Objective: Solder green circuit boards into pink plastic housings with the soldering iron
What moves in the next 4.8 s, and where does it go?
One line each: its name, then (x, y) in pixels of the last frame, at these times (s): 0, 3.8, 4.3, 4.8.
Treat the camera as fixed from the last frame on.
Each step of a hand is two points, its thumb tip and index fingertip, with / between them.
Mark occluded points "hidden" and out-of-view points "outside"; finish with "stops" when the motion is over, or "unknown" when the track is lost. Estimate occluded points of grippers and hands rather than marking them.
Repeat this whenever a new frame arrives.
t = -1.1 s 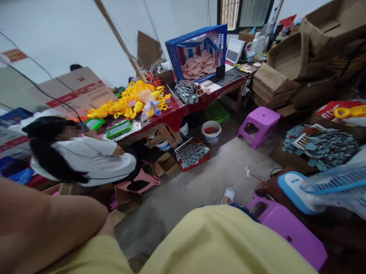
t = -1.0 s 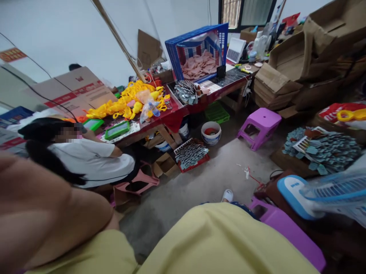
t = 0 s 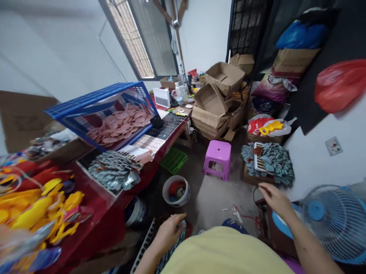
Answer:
small open cardboard box: hidden (169, 166) (174, 159) (174, 159)
purple plastic stool: (217, 158) (217, 158) (219, 151) (213, 143)
left hand: (185, 223)/(188, 217) (207, 206)/(210, 207) (193, 172)/(195, 174) (176, 137)/(176, 138)
right hand: (264, 188)/(260, 185) (184, 168)/(186, 167) (210, 151)/(211, 151) (213, 143)/(215, 144)

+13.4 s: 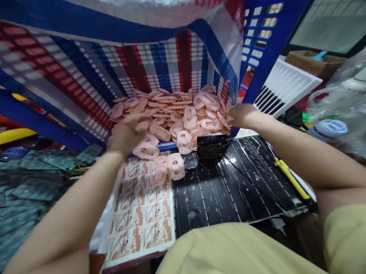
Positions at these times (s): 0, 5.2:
pile of pink plastic housings: (170, 122) (156, 138)
left hand: (164, 135)/(165, 131) (160, 172)/(173, 170)
right hand: (226, 122)/(225, 118) (175, 112)/(177, 109)

